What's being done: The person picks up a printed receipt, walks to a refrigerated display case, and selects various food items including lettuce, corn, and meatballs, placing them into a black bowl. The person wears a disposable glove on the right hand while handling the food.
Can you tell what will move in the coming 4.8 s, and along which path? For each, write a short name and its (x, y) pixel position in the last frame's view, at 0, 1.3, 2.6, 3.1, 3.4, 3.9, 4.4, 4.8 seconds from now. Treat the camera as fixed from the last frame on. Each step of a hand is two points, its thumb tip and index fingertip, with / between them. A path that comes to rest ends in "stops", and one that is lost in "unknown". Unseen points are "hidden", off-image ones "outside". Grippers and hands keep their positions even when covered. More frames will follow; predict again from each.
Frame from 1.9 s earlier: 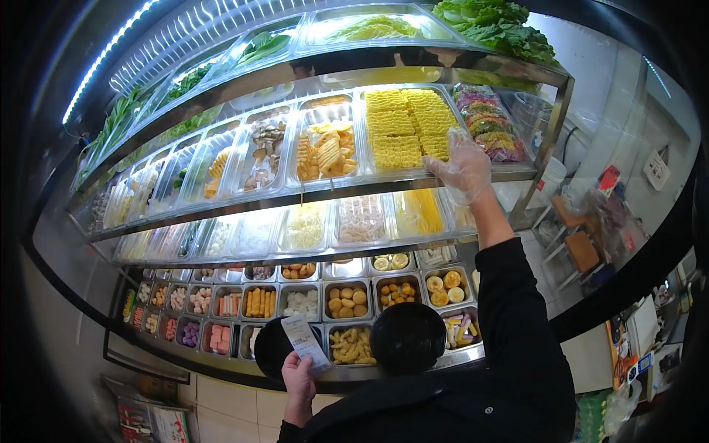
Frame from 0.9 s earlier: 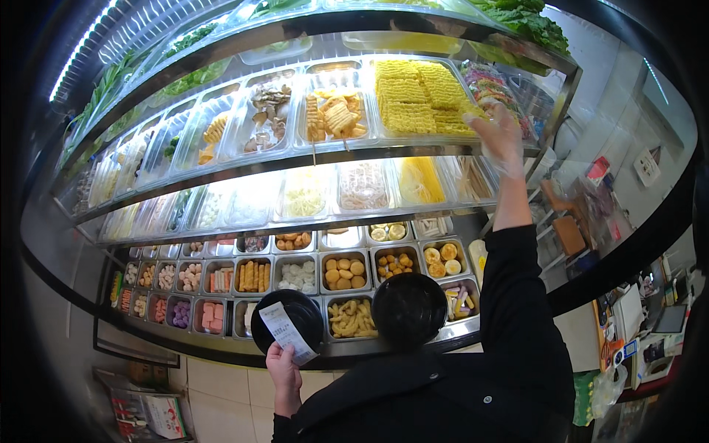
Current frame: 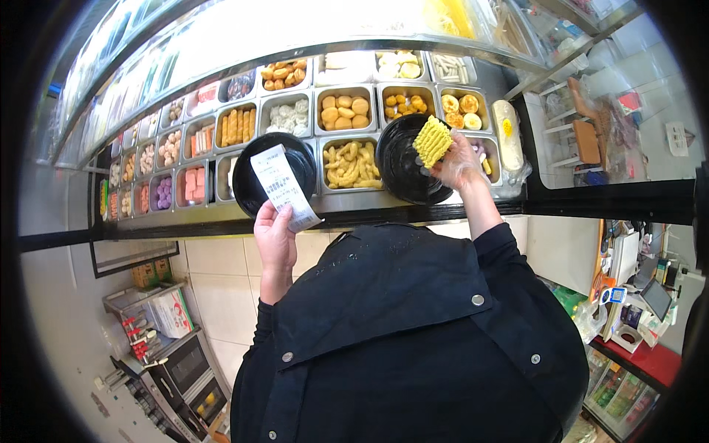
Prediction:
printed paper receipt: (284, 188) (296, 156) (299, 142) (297, 152) (294, 152) (286, 162) (281, 189) (282, 194)
yellow instant noodle block: (432, 142) (400, 156) stops
large lettuce leaves: hidden hidden hidden hidden hidden (505, 47) (433, 152) (428, 150)
left hand: (286, 207)/(282, 193) (301, 179)/(298, 165) (311, 160)/(311, 152) (304, 166)/(303, 158) (301, 165)/(301, 157) (290, 181)/(285, 168) (283, 205)/(280, 195) (283, 210)/(280, 199)

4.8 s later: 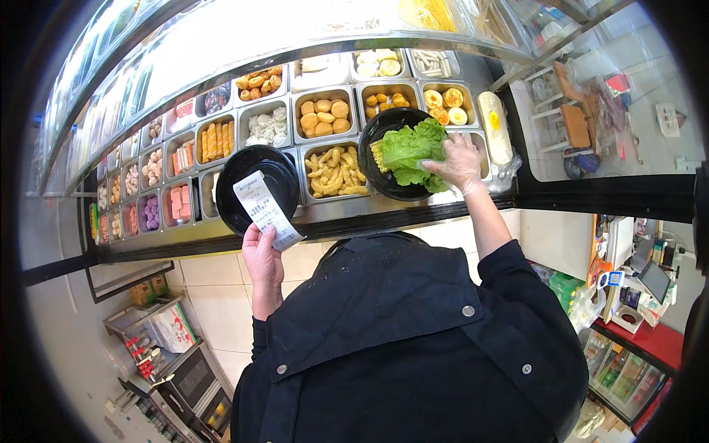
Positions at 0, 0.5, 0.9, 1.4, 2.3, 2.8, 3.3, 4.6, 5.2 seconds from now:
printed paper receipt: (266, 210) (271, 211) (272, 211) (275, 204) (283, 201) (276, 206) (384, 213) hidden (460, 157)
large lettuce leaves: (413, 151) (413, 153) (410, 149) (427, 156) (448, 146) (488, 138) (490, 152) (519, 104) (476, 66)
small lettuce leaf: hidden hidden hidden (431, 100) (398, 154) stops
left hand: (269, 227)/(265, 216) (273, 228)/(269, 217) (275, 226)/(272, 216) (277, 222)/(274, 211) (284, 218)/(281, 207) (286, 229)/(289, 215) (375, 194)/(380, 193) (362, 212)/(378, 208) (441, 99)/(457, 91)
right hand: (428, 165)/(445, 146) (397, 179)/(409, 179) (427, 171)/(438, 152) (452, 114)/(446, 109) (466, 148)/(477, 156) (519, 146)/(513, 131) (519, 161)/(514, 145) (556, 119)/(548, 94) (513, 71)/(515, 54)

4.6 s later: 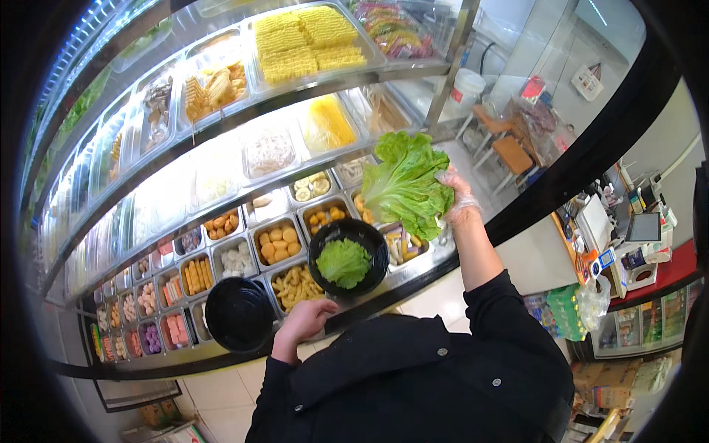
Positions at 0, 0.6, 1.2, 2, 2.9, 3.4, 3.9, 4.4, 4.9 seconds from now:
printed paper receipt: hidden (374, 248) (336, 285) (330, 305) (346, 321) (419, 381) (464, 426) outside outside
large lettuce leaves: (407, 184) (359, 173) (332, 224) (325, 249) (357, 263) (438, 333) (490, 388) outside outside
torn lettuce scrap: hidden hidden hidden hidden (449, 255) (481, 342) (510, 397) outside outside
left hand: (323, 314)/(335, 308) (340, 212)/(359, 196) (308, 244)/(322, 225) (307, 268)/(309, 247) (328, 274)/(343, 250) (419, 342)/(427, 320) (479, 396)/(486, 381) outside/(505, 439) outside
right hand: (442, 179)/(430, 161) (387, 162)/(386, 147) (392, 163)/(371, 165) (372, 232)/(380, 238) (450, 255)/(454, 261) (485, 340)/(481, 331) (513, 397)/(512, 396) outside outside

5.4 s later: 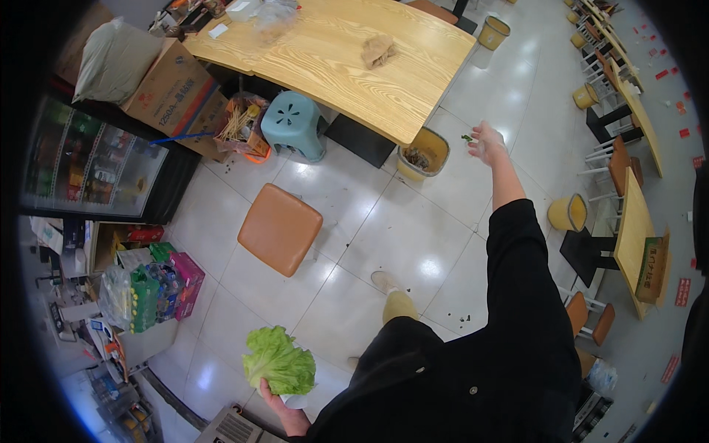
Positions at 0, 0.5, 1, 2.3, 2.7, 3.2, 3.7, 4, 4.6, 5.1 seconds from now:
printed paper receipt: (295, 400) (309, 402) (298, 438) outside outside outside outside outside outside outside
large lettuce leaves: (279, 360) (284, 364) (271, 404) hidden hidden hidden hidden hidden hidden hidden
left hand: (260, 379)/(270, 358) (270, 381)/(275, 363) (266, 429)/(256, 420) outside outside outside outside outside outside outside
right hand: (481, 122)/(473, 131) (444, 161)/(443, 167) (253, 401)/(251, 399) unknown

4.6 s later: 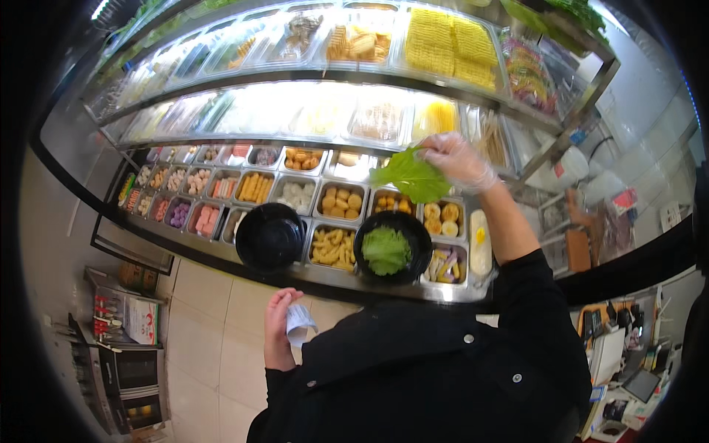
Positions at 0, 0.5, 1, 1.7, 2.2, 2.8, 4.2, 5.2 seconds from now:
printed paper receipt: (299, 323) (289, 321) (300, 316) (323, 336) (332, 362) (349, 375) (348, 366) (344, 369)
green lettuce leaf: (412, 175) (384, 253) stops
left hand: (288, 294)/(292, 290) (283, 292)/(286, 291) (296, 291)/(298, 289) (309, 316)/(310, 314) (316, 354)/(315, 351) (346, 365)/(339, 362) (344, 355)/(337, 353) (341, 354)/(333, 352)
right hand: (419, 156)/(415, 154) (418, 278)/(426, 276) (401, 263)/(405, 239) (391, 235)/(394, 230) (422, 161)/(423, 159) (424, 145)/(423, 134) (412, 143)/(413, 137) (404, 172)/(405, 161)

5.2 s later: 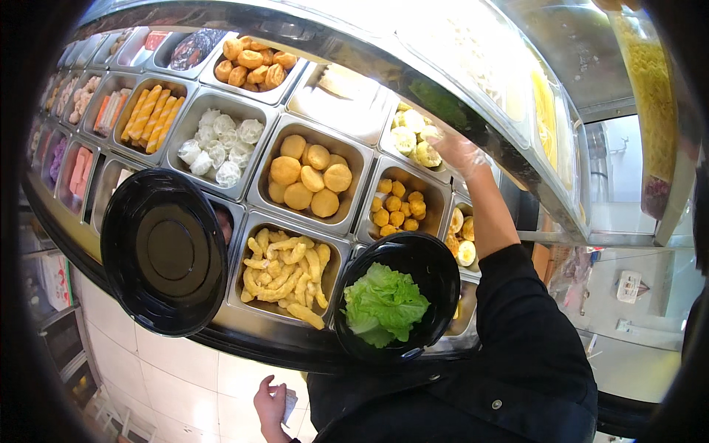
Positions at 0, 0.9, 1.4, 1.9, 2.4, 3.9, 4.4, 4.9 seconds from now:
printed paper receipt: (289, 405) (291, 403) (289, 404) (287, 407) (273, 409) (279, 404) (230, 402) hidden
corn cob piece: hidden (400, 138) (437, 145) (253, 227) hidden (199, 230) stops
left hand: (283, 387)/(271, 378) (287, 386)/(274, 376) (284, 387)/(271, 378) (281, 386)/(269, 376) (269, 389)/(256, 378) (276, 384)/(267, 379) (223, 384)/(220, 384) (153, 374)/(154, 370)
right hand: (428, 138)/(430, 120) (404, 150)/(392, 128) (448, 135)/(426, 138) (249, 266)/(219, 228) (198, 278)/(175, 245) (407, 134)/(416, 132) (354, 249)/(375, 249) (310, 340)/(324, 324)

